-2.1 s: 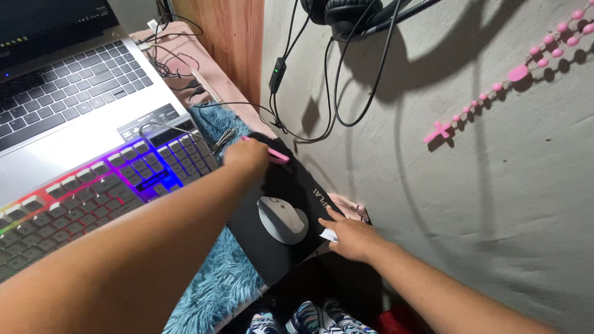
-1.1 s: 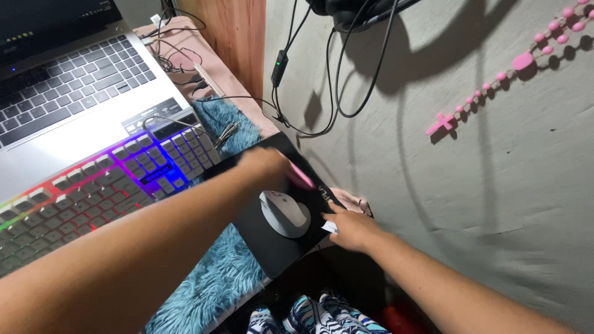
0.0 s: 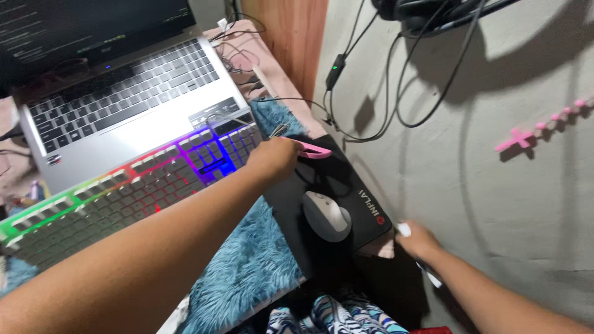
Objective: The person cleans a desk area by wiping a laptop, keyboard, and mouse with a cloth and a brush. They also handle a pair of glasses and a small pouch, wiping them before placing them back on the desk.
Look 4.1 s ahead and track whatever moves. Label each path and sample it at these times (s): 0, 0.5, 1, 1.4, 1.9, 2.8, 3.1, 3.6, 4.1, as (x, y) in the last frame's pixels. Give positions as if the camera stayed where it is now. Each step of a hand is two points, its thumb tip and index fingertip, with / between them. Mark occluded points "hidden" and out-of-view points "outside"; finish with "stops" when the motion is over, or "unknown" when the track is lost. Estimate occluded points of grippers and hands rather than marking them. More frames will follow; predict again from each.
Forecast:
small pink hand brush: (314, 151) (313, 157) (336, 156) (276, 177) (346, 260) (318, 179) (340, 205) (361, 243) (293, 229)
white and grey computer mouse: (327, 216) (327, 216) (327, 216) (323, 213) (383, 213) (392, 203) (392, 195) (378, 192) (339, 199)
folded white paper: (408, 238) (371, 234) (360, 216) (379, 215) (405, 213) (413, 205) (414, 196) (400, 190) (357, 192)
left hand: (291, 156)/(299, 152) (302, 166)/(306, 160) (316, 159)/(319, 159) (260, 184)/(262, 177) (318, 262)/(313, 254) (319, 195)/(314, 188) (311, 217)/(314, 216) (329, 248)/(320, 241) (271, 256)/(277, 247)
right hand: (395, 237)/(399, 224) (374, 243)/(359, 217) (359, 222)/(352, 207) (318, 231)/(330, 193) (377, 220)/(398, 197) (386, 212)/(407, 185) (386, 205)/(406, 179) (373, 201)/(393, 175) (336, 209)/(350, 182)

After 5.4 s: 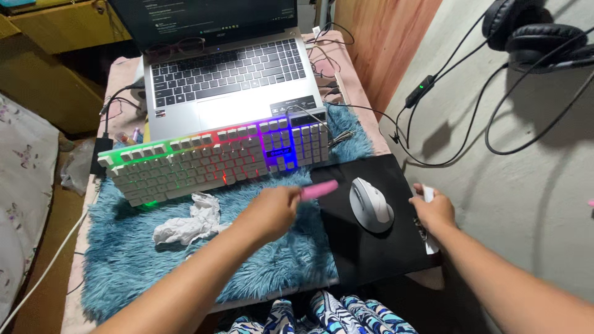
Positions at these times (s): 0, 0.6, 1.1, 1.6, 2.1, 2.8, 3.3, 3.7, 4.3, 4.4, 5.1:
small pink hand brush: (318, 190) (328, 235) (127, 226) (98, 227) (126, 230) (310, 219) (105, 252) (231, 248) (138, 250) (82, 257) (127, 232)
crumpled white wipes: (192, 225) (192, 225) (192, 225) (229, 216) (210, 240) (358, 162) (321, 209) (296, 195) (254, 187) (254, 185) (176, 177)
folded white paper: (430, 215) (398, 193) (231, 206) (262, 225) (300, 247) (335, 246) (360, 246) (336, 232) (286, 223) (284, 223) (204, 214)
left hand: (299, 197)/(303, 199) (304, 255)/(307, 253) (121, 233)/(119, 252) (76, 244)/(79, 262) (115, 236)/(111, 251) (288, 225)/(282, 225) (102, 254)/(97, 255) (209, 249)/(198, 255) (125, 250)/(112, 257) (71, 257)/(63, 263) (106, 235)/(110, 242)
right hand: (412, 198)/(416, 189) (379, 181)/(381, 190) (223, 229)/(220, 192) (242, 201)/(252, 186) (245, 248)/(236, 217) (367, 177)/(375, 150) (312, 190)/(322, 187) (300, 182)/(313, 178) (242, 173)/(252, 170) (243, 172)/(249, 168) (188, 145)/(190, 159)

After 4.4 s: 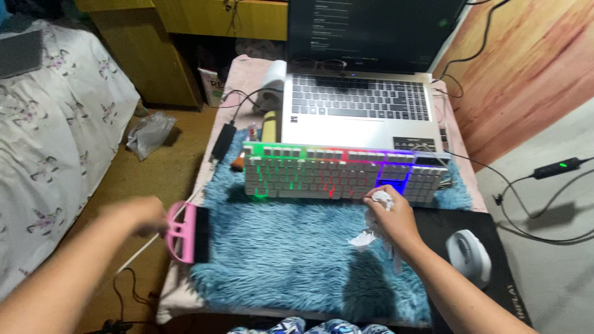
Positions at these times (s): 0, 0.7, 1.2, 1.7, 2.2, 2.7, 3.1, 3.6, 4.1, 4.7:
small pink hand brush: (187, 233) (250, 225) (266, 250) (266, 250) (266, 250) (266, 250) (266, 250) hidden hidden hidden
crumpled white wipes: (378, 215) (316, 190) (288, 154) (294, 165) (280, 161) (254, 170) (74, 261) outside outside outside
folded white paper: (397, 260) (330, 230) (292, 184) (231, 169) (224, 173) (119, 210) outside outside outside hidden
left hand: (176, 230)/(166, 233) (228, 222)/(225, 228) (296, 199)/(283, 188) (215, 159)/(219, 168) (221, 135)/(222, 139) (113, 159)/(112, 162) outside unknown
right hand: (364, 200)/(368, 197) (336, 165)/(324, 176) (319, 146)/(296, 155) (297, 140)/(290, 140) (289, 126)/(273, 133) (220, 140)/(222, 151) (45, 242)/(37, 243) outside outside outside

